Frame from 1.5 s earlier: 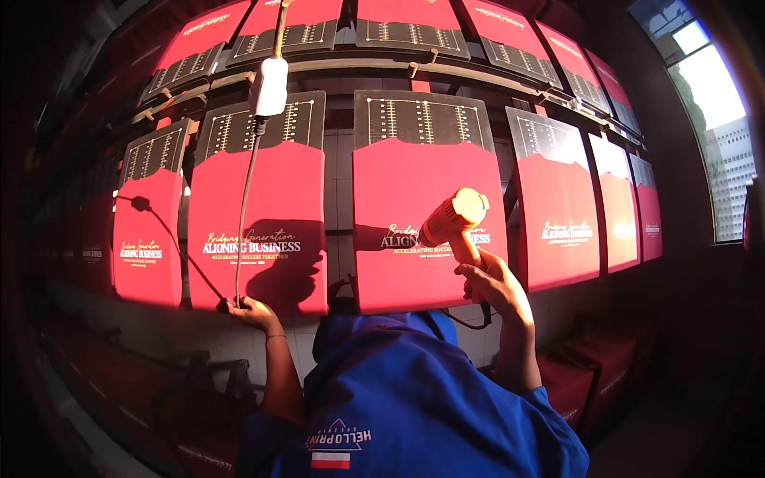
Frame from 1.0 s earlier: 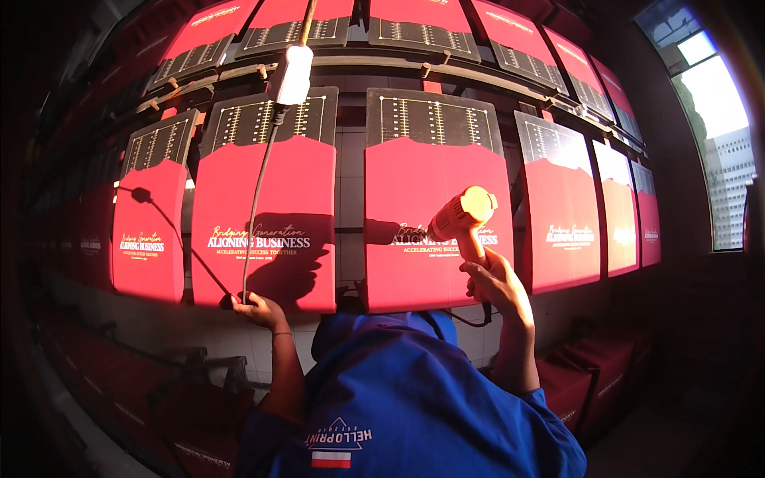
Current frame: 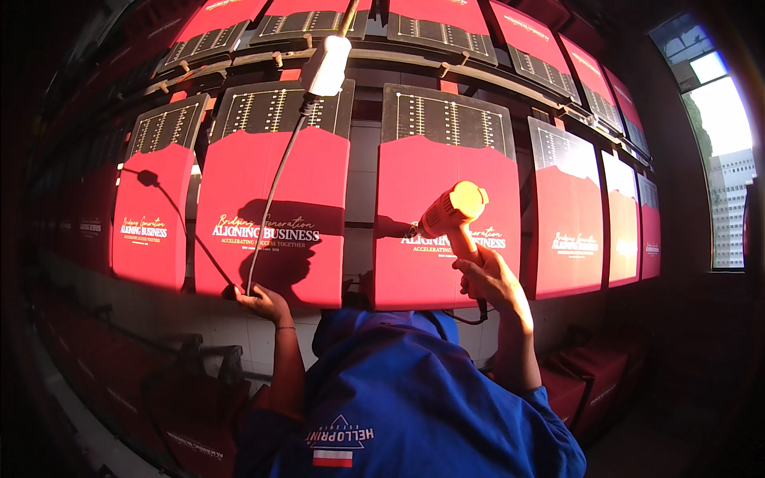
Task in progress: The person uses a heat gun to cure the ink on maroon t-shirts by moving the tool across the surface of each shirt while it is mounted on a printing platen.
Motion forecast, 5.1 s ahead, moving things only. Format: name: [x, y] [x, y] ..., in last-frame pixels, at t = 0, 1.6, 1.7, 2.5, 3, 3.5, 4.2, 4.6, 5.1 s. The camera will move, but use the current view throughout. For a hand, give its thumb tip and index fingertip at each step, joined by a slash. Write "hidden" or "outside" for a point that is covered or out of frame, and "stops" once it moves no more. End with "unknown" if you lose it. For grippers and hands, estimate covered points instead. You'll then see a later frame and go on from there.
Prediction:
orange heat gun: [458, 212] [462, 231] [464, 231] [505, 237] [533, 240] [485, 234] [359, 235] [269, 195] [302, 204]
power cord with white socket: [327, 67] [323, 60] [323, 60] [311, 62] [306, 65] [341, 58] [234, 101] [134, 109] [181, 93]
left hand: [254, 287]/[234, 286] [249, 282]/[235, 285] [250, 282]/[235, 285] [250, 284]/[232, 284] [250, 283]/[231, 282] [251, 274]/[230, 272] [183, 300]/[174, 300] [140, 270]/[131, 271] [140, 266]/[138, 268]
right hand: [459, 263]/[458, 260] [461, 285]/[460, 275] [462, 285]/[462, 275] [498, 284]/[497, 282] [523, 281]/[522, 284] [491, 276]/[484, 276] [400, 302]/[389, 285] [273, 257]/[284, 263] [289, 262]/[295, 273]

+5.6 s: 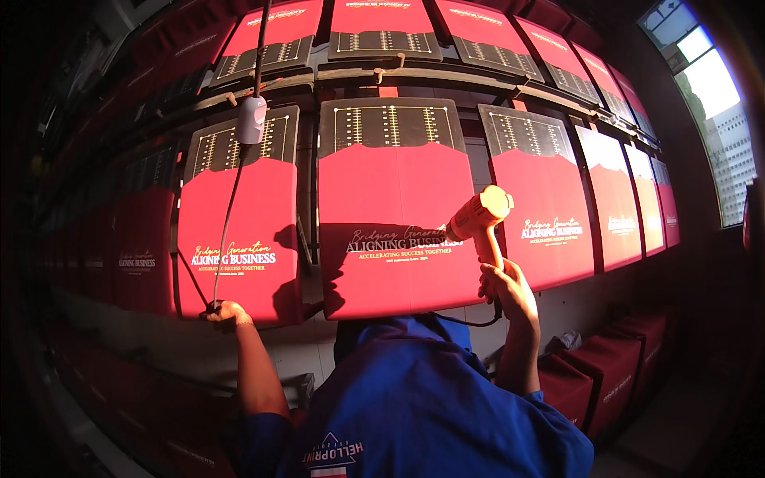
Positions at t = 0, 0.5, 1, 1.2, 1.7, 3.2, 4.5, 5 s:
orange heat gun: [484, 213] [465, 211] [453, 213] [437, 214] [428, 211] [382, 213] [398, 220] [372, 235]
power cord with white socket: [251, 121] [231, 112] [259, 118] [241, 117] [290, 109] [301, 112] [280, 104] [295, 109]
right hand: [484, 263]/[485, 271] [473, 264]/[473, 268] [461, 270]/[462, 274] [452, 270]/[453, 274] [445, 261]/[443, 264] [391, 275]/[394, 277] [405, 282]/[408, 285] [387, 297]/[392, 297]

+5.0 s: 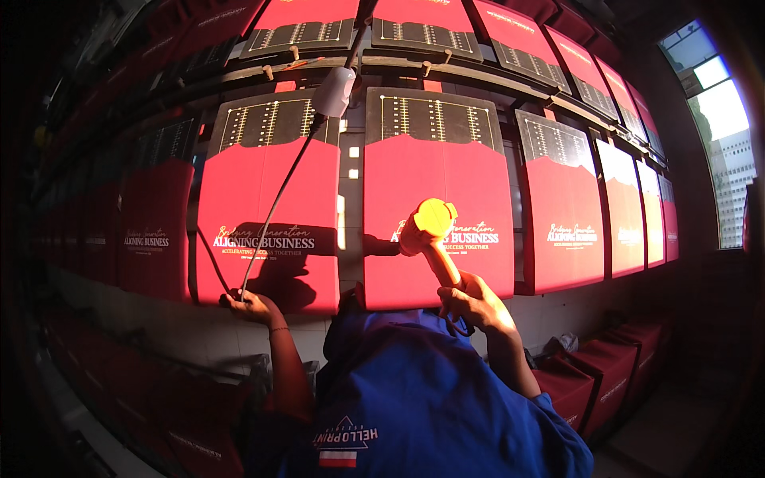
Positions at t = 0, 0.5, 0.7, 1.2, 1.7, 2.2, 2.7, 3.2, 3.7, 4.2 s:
orange heat gun: [428, 227] [452, 227] [468, 226] [510, 230] [532, 236] [467, 232] [304, 215] [285, 213] [270, 208] [246, 214]
power cord with white socket: [335, 92] [314, 85] [311, 87] [290, 93] [268, 97] [179, 147] [137, 136] [183, 118] [187, 116] [194, 120]
left hand: [238, 290]/[225, 295] [238, 290]/[224, 294] [238, 291]/[224, 294] [235, 289]/[220, 293] [230, 292]/[216, 291] [181, 298]/[176, 300] [140, 274]/[136, 275] stops
right hand: [442, 288]/[442, 289] [460, 287]/[459, 288] [472, 285]/[472, 288] [507, 282]/[505, 286] [526, 283]/[523, 288] [466, 288]/[461, 292] [299, 276]/[304, 280] [280, 272]/[288, 278] [268, 268]/[278, 271] [249, 273]/[259, 276]

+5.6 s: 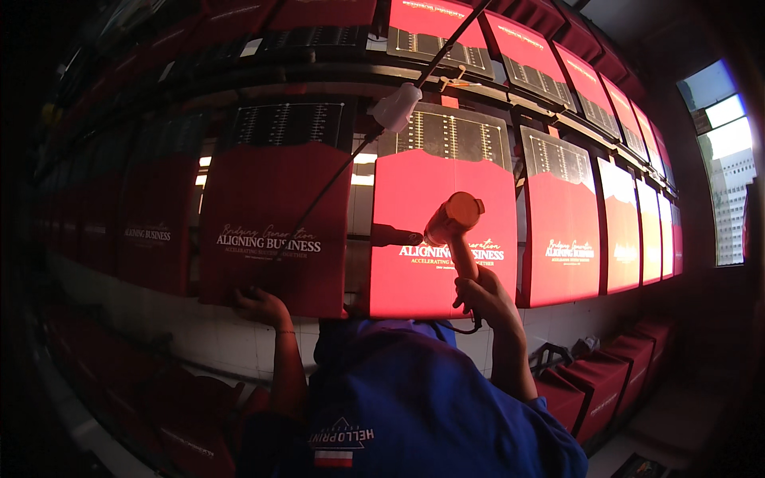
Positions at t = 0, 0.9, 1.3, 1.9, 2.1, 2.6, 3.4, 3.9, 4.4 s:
orange heat gun: [455, 221] [431, 218] [434, 242] [447, 239] [456, 241] [483, 243] [529, 256] [361, 227] [305, 217]
power cord with white socket: [396, 108] [404, 108] [398, 100] [405, 106] [389, 97] [378, 113] [273, 128] [135, 124] [197, 108]
left hand: [251, 288]/[235, 290] [252, 290]/[235, 292] [252, 290]/[235, 290] [255, 285]/[238, 285] [256, 284]/[237, 285] [253, 282]/[237, 283] [214, 288]/[203, 288] [141, 272]/[135, 273] [140, 262]/[137, 272]
right hand: [462, 280]/[460, 285] [443, 279]/[442, 282] [449, 299]/[449, 303] [455, 299]/[454, 300] [463, 299]/[463, 301] [483, 299]/[481, 301] [519, 298]/[514, 300] [359, 285]/[359, 283] [290, 272]/[299, 277]

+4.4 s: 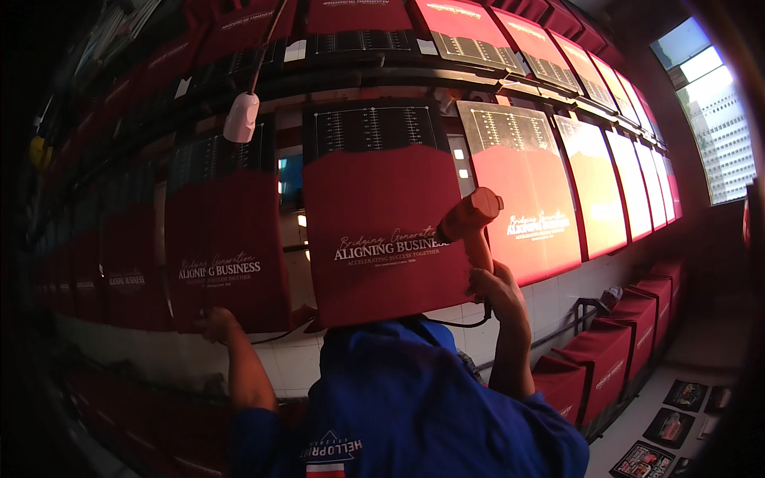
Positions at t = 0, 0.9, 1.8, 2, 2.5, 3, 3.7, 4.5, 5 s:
orange heat gun: [473, 215] [456, 209] [417, 214] [402, 222] [376, 228] [352, 225] [358, 249] [457, 235] [469, 234]
power cord with white socket: [241, 118] [254, 110] [279, 113] [281, 118] [320, 128] [331, 118] [324, 108] [318, 127] [250, 149]
right hand: [474, 267]/[473, 271] [461, 270]/[458, 271] [430, 276]/[427, 275] [420, 284]/[419, 282] [398, 289]/[398, 289] [372, 290]/[375, 289] [375, 316]/[375, 310] [453, 292]/[452, 293] [466, 290]/[463, 293]

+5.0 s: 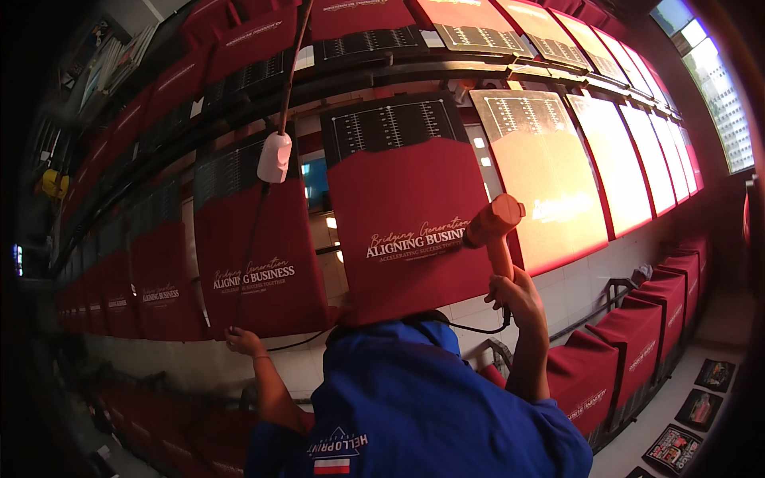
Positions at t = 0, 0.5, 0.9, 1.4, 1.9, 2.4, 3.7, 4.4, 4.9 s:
orange heat gun: [495, 222] [364, 246] [268, 252] [261, 249] [244, 253] [226, 257] [197, 261] [186, 267] [195, 281]
power cord with white socket: [275, 158] [126, 231] [156, 192] [225, 203] [169, 171] [219, 191] [227, 193] [196, 170] [226, 187]
left hand: [230, 326]/[224, 330] [166, 335]/[164, 338] [166, 331]/[163, 336] stops
right hand: [495, 277]/[493, 279] [368, 308]/[370, 306] [270, 307]/[275, 308] [266, 303]/[274, 300] [255, 303]/[262, 304] [238, 305]/[246, 305] [207, 307]/[217, 307] [195, 316]/[202, 317] [201, 329]/[210, 327]

